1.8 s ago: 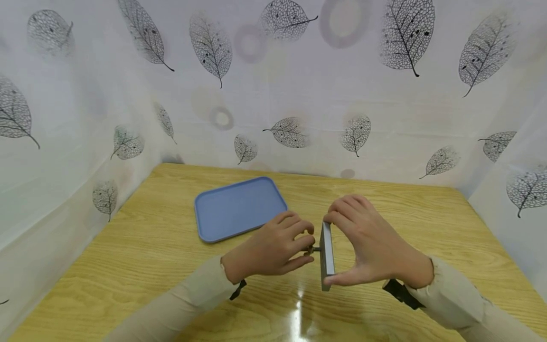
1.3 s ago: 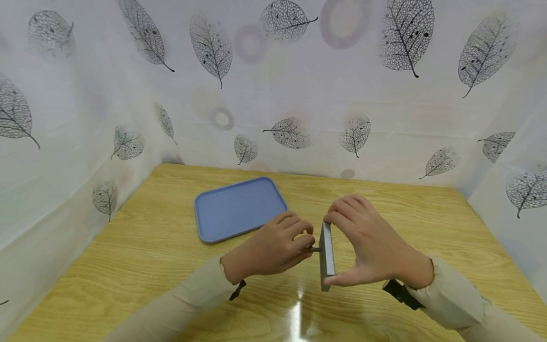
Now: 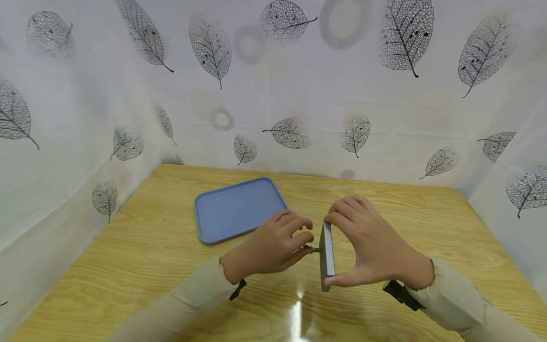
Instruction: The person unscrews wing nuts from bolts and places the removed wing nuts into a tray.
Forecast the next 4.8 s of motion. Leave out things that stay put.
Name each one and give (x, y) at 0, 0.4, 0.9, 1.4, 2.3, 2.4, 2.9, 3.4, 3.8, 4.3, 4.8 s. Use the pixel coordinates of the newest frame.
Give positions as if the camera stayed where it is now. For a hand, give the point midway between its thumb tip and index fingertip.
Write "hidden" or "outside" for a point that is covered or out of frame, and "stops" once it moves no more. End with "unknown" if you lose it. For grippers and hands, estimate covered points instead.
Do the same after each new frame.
left hand: (310, 247) (312, 250) (309, 255) (308, 257) (306, 242) (308, 247) (309, 256) (309, 249) (309, 245) (306, 244) (307, 257)

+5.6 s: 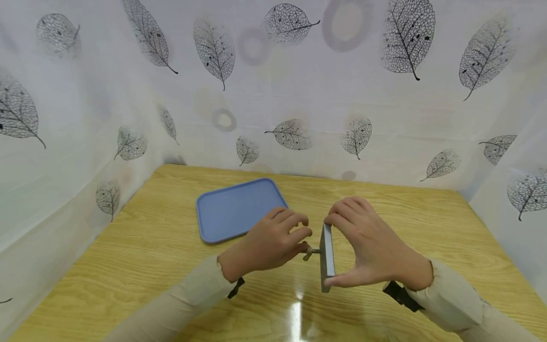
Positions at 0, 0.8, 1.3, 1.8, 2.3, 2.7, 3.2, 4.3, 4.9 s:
left hand: (309, 241) (308, 253) (309, 242) (309, 247) (309, 252) (308, 242) (308, 253) (308, 245) (307, 254)

